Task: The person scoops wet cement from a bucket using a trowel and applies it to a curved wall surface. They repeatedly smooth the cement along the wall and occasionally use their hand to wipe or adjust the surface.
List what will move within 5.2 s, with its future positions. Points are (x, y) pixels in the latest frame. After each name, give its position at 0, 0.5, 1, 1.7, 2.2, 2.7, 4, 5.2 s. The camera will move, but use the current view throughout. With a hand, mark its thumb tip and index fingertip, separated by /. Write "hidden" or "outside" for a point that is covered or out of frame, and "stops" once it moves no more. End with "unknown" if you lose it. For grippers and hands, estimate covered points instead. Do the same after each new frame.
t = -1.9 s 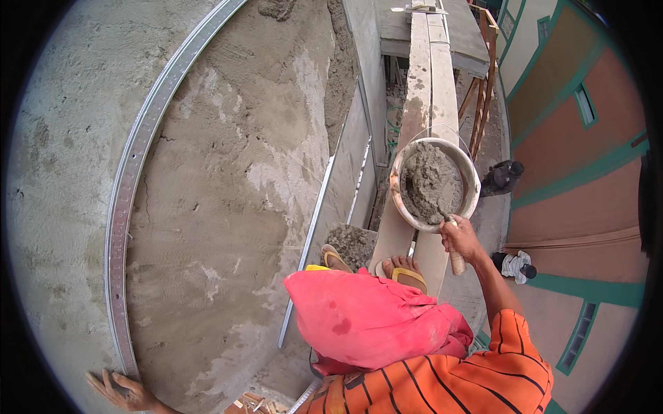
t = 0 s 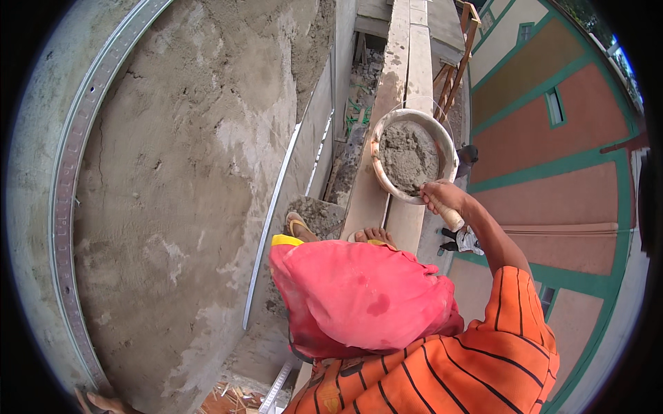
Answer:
trowel with pale wooden handle: (424, 191) (432, 180) (423, 171) (504, 52) (308, 77) (441, 81) (223, 251) (306, 220)
small white cement bucket: (413, 156) (413, 156) (413, 156) (413, 156) (413, 156) (413, 156) (291, 266) (262, 267)
right hand: (421, 189)/(423, 197) (434, 192)/(431, 199) (429, 178)/(425, 184) (483, 50)/(485, 47) (303, 122)/(308, 111) (445, 118)/(442, 114) (261, 285)/(263, 282) (330, 226)/(327, 230)

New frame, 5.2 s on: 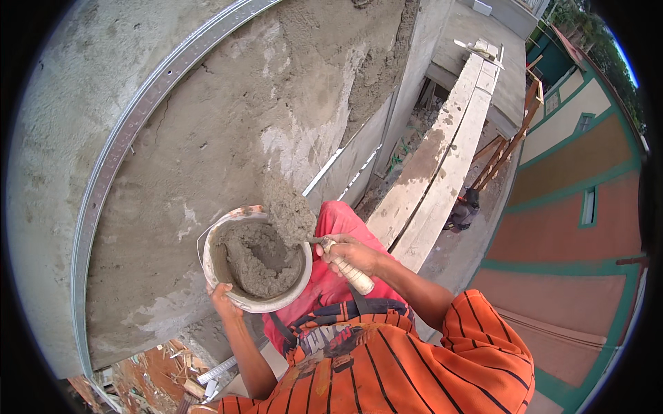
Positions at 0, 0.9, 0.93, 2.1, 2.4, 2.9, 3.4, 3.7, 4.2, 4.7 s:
trowel with pale wooden handle: (308, 236) (380, 78) (382, 85) (360, 92) (457, 93) (343, 173) (290, 272) (305, 272) (298, 261) (307, 225)
small white cement bucket: (257, 259) (247, 269) (248, 268) (250, 266) (249, 266) (254, 263) (269, 262) (267, 263) (260, 259) (256, 262)
left hand: (227, 288)/(218, 265) (209, 305)/(208, 286) (210, 307)/(210, 288) (213, 301)/(212, 285) (213, 301)/(212, 289) (227, 296)/(224, 282) (257, 287)/(239, 258) (252, 291)/(237, 261) (242, 286)/(226, 258) (233, 292)/(221, 268)
right hand: (326, 249)/(323, 251) (378, 99)/(390, 89) (374, 102)/(386, 93) (355, 99)/(351, 98) (423, 100)/(431, 95) (349, 216)/(351, 205) (295, 280)/(304, 271) (313, 280)/(320, 271) (309, 272)/(319, 265) (330, 256)/(314, 244)

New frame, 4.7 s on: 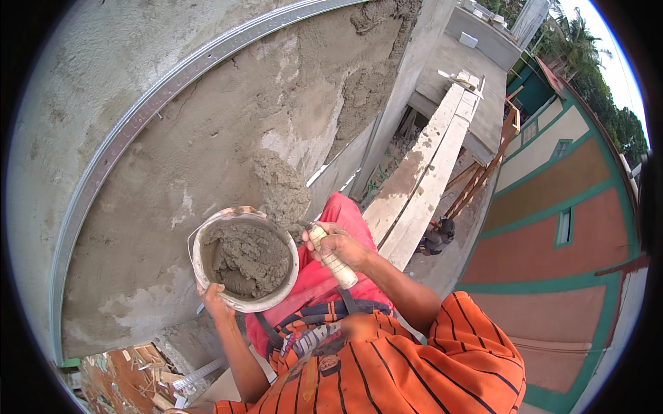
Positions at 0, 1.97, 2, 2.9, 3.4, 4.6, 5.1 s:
trowel with pale wooden handle: (301, 220) (284, 270) (284, 269) (442, 118) (355, 101) (330, 103) (461, 108)
small white cement bucket: (246, 259) (248, 262) (248, 261) (234, 262) (230, 268) (229, 264) (229, 263)
left hand: (219, 289)/(207, 265) (224, 274)/(218, 262) (223, 274)/(217, 261) (203, 277)/(197, 268) (200, 283)/(196, 275) stops
right hand: (322, 250)/(307, 239) (304, 279)/(313, 282) (304, 278)/(314, 280) (430, 148)/(430, 134) (356, 124)/(365, 119) (314, 106)/(313, 112) (417, 94)/(421, 98)

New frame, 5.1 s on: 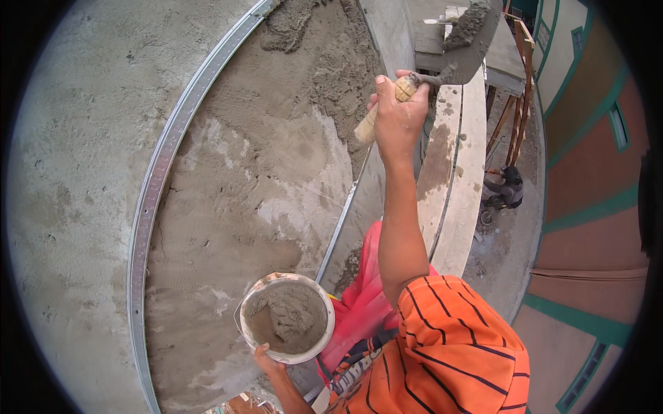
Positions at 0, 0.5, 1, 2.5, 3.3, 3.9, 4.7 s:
trowel with pale wooden handle: (443, 75) (295, 277) (316, 288) (324, 314) (534, 35) (321, 278) (335, 314)
left hand: (266, 346)/(261, 334) (277, 343)/(267, 327) (287, 342)/(269, 323) (275, 339)/(262, 321) (267, 353)/(264, 341) (273, 348)/(267, 334) (278, 335)/(270, 321)
right hand: (378, 90)/(388, 89) (334, 289)/(326, 273) (339, 298)/(341, 286) (339, 324)/(342, 323) (494, 34)/(508, 36) (357, 294)/(348, 280) (350, 322)/(355, 315)

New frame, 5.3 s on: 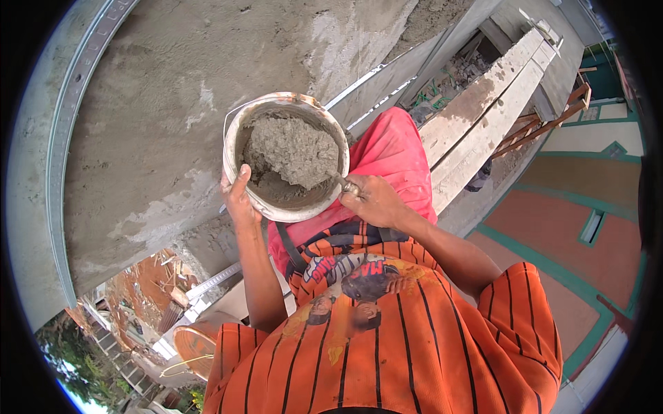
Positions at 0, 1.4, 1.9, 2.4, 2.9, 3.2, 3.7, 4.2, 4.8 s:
trowel with pale wooden handle: (327, 173) outside (346, 154) (336, 165) (337, 149) (539, 23) outside outside hidden
small white cement bucket: (286, 157) (268, 161) (300, 162) (288, 159) (289, 160) (264, 162) (260, 168) stops
left hand: (245, 169)/(236, 153) (230, 182)/(222, 164) (284, 171)/(271, 149) (257, 171)/(246, 153) (254, 172)/(241, 151) (231, 191)/(219, 169) (224, 191)/(217, 173) stops
right hand: (344, 196)/(349, 193) (405, 31)/(418, 16) (359, 171)/(366, 162) (351, 184)/(357, 179) (350, 165)/(348, 171) (532, 53)/(526, 35) outside outside unknown

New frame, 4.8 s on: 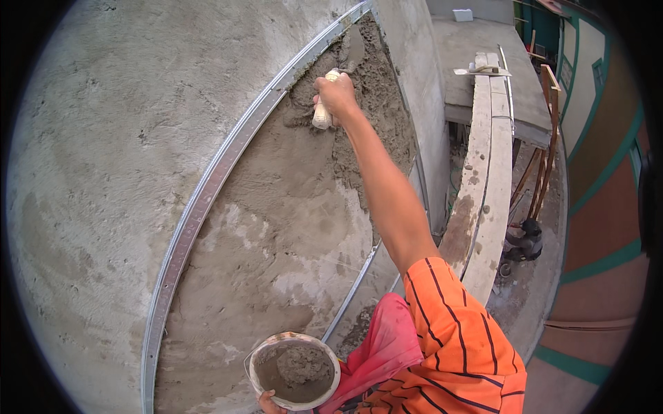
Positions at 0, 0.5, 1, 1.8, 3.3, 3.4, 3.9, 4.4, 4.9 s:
trowel with pale wooden handle: (341, 68) (324, 116) (444, 92) (354, 327) (323, 373) (323, 372) (309, 344) (499, 240) (310, 366)
left hand: (272, 392)/(268, 379) (272, 392)/(268, 379) (273, 393)/(270, 380) (294, 390)/(280, 373) (279, 389)/(268, 374) (279, 388)/(269, 373) (279, 389)/(268, 374) (277, 388)/(267, 372) (284, 392)/(270, 374)
right hand: (317, 83)/(325, 84) (302, 139)/(308, 126) (405, 117)/(418, 99) (370, 343)/(374, 333) (335, 385)/(342, 379) (333, 385)/(342, 377) (320, 369)/(312, 357) (400, 215)/(464, 212) (336, 392)/(331, 381)

